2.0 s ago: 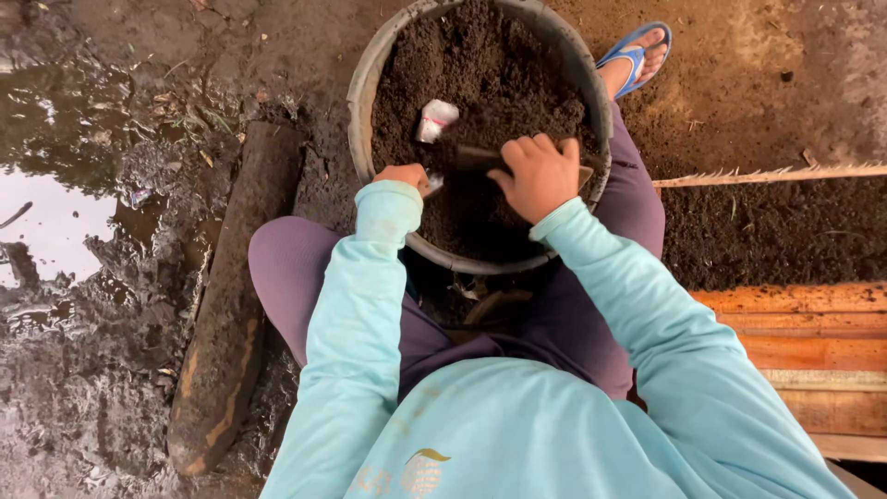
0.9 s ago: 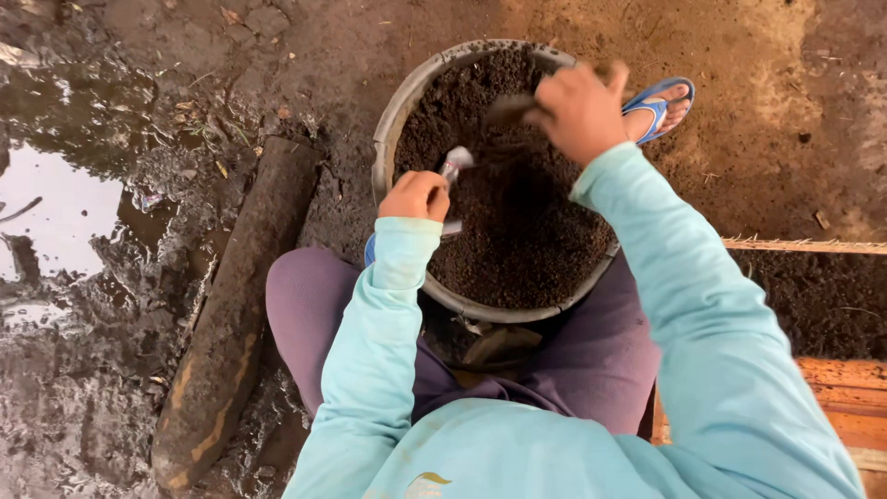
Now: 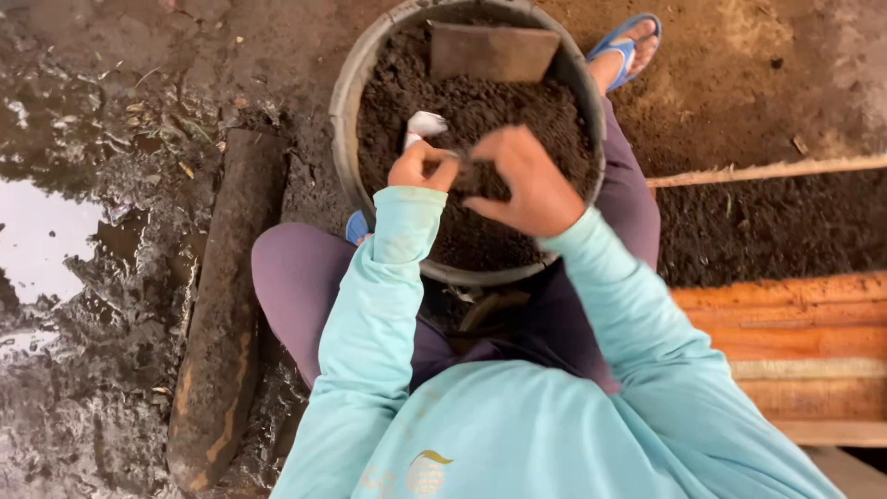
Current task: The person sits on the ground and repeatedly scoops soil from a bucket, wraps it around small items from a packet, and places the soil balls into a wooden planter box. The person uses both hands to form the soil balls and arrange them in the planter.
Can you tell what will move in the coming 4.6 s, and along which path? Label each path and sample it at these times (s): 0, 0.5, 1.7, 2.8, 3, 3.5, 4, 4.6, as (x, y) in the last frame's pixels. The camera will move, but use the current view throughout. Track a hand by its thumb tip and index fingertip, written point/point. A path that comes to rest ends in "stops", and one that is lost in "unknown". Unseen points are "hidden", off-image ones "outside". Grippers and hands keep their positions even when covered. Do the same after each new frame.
bunch of small clear plastic bags: (418, 199) (418, 199) (418, 199) (440, 187) (430, 181) (416, 188) stops
small plastic soil bag: (455, 158) (493, 180) (501, 217) (525, 206) (613, 214) (680, 289) (665, 294) (665, 294)
small plastic soil bag: hidden hidden hidden hidden hidden (621, 237) (570, 223) (511, 183)
left hand: (447, 157)/(441, 156) (473, 181)/(481, 178) (480, 165)/(502, 186) (443, 180)/(440, 174) (448, 195)/(430, 195) (599, 231)/(578, 221) (542, 215)/(536, 218) (478, 178)/(489, 179)
right hand: (468, 191)/(474, 142) (520, 164)/(547, 152) (509, 190)/(522, 175) (522, 219)/(532, 190) (606, 228)/(631, 203) (671, 294)/(687, 287) (567, 223)/(569, 215) (493, 192)/(520, 170)

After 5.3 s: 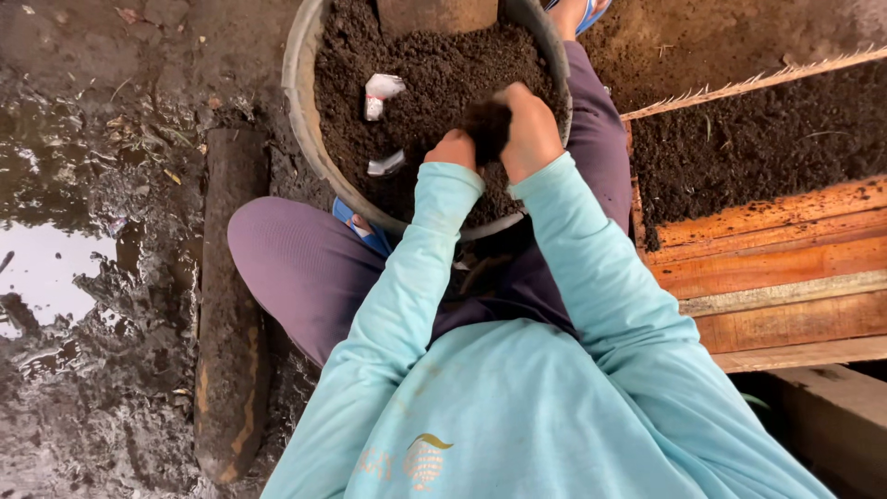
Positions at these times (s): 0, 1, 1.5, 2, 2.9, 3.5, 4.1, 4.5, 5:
bunch of small clear plastic bags: (387, 164) (387, 164) (387, 164) (392, 160) (392, 159) (391, 158) (391, 158) (391, 158) (398, 148)
small plastic soil bag: (480, 144) (701, 242) (680, 238) (661, 235) stops
small plastic soil bag: hidden hidden hidden hidden (433, 135) (472, 141) (617, 174) (682, 230) (672, 230)
left hand: (476, 167)/(468, 152) (640, 256)/(653, 245) (499, 180)/(502, 171) (395, 173)/(381, 170) (418, 128)/(423, 126) (471, 160)/(459, 144) (520, 157)/(519, 143) (623, 253)/(634, 241) (395, 189)/(389, 147)
right hand: (504, 136)/(493, 104) (687, 246)/(711, 244) (660, 226)/(671, 229) (432, 153)/(437, 134) (444, 153)/(457, 132) (486, 116)/(474, 110) (594, 186)/(618, 159) (672, 238)/(691, 232) (603, 157)/(606, 143)

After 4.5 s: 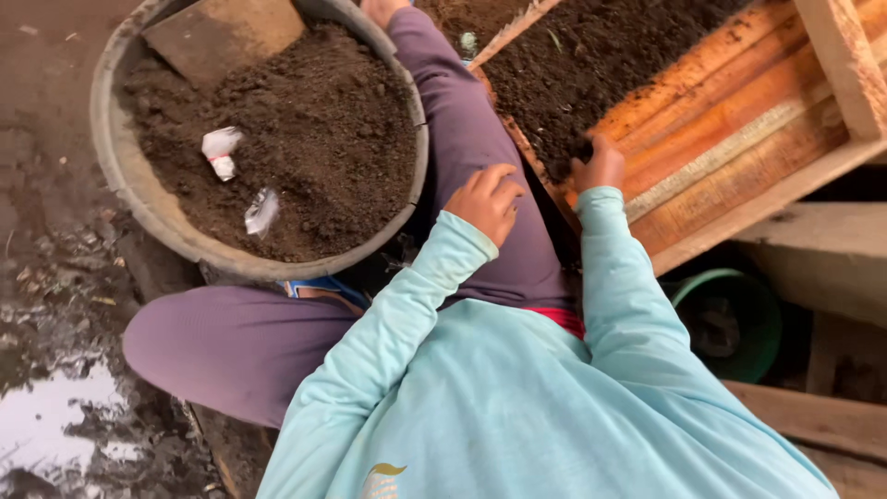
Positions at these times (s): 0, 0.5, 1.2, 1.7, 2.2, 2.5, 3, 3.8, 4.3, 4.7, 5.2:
bunch of small clear plastic bags: (261, 211) (267, 196) (264, 211) (264, 211) (264, 211) (264, 211) (264, 211) (264, 211) (265, 199) (243, 191) (262, 215)
small plastic soil bag: hidden hidden (311, 165) (287, 177) (326, 169) (337, 163) (392, 174) (580, 149) (590, 148) stops
left hand: (513, 207)/(517, 192) (283, 236)/(256, 200) (309, 194)/(287, 174) (242, 190)/(233, 187) (296, 180)/(292, 163) (343, 190)/(319, 172) (340, 169)/(331, 165) (313, 191)/(307, 179) (263, 231)/(245, 221) (236, 206)/(231, 206) (209, 232)/(191, 228)
right hand: (576, 160)/(591, 147) (448, 127)/(444, 112) (280, 148)/(290, 155) (311, 180)/(337, 137) (343, 199)/(307, 130) (309, 168)/(285, 142) (373, 197)/(377, 163) (572, 141)/(584, 144) (283, 186)/(274, 169) (229, 221)/(231, 207) (267, 203)/(262, 177)

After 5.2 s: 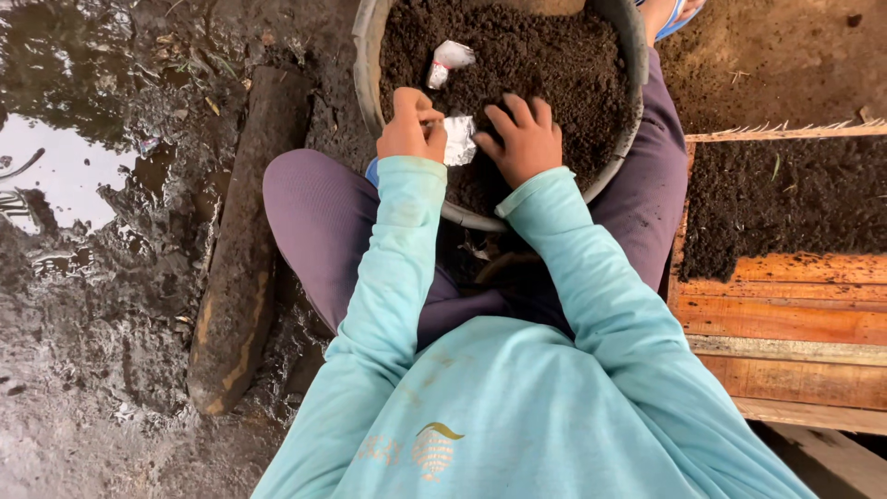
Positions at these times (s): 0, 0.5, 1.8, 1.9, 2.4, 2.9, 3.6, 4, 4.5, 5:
small plastic soil bag: (431, 125) (534, 131) (787, 282) (762, 274) (752, 275) stops
small plastic soil bag: hidden hidden (730, 165) (751, 230) (679, 234) (537, 157) (533, 140) (564, 154) (639, 184) (771, 269)
left hand: (432, 128)/(429, 116) (520, 143)/(532, 115) (667, 162)/(670, 162) (710, 204)/(714, 202) (665, 204)/(671, 201) (511, 154)/(519, 132) (512, 138)/(519, 127) (543, 174)/(534, 163) (591, 158)/(590, 144) (676, 278)/(692, 270)
right hand: (478, 136)/(490, 112) (615, 73)/(588, 66) (770, 281)/(795, 280) (753, 276)/(773, 272) (675, 220)/(679, 212) (525, 178)/(533, 165) (562, 173)/(565, 115) (581, 153)/(562, 126) (595, 193)/(613, 164) (753, 271)/(767, 265)

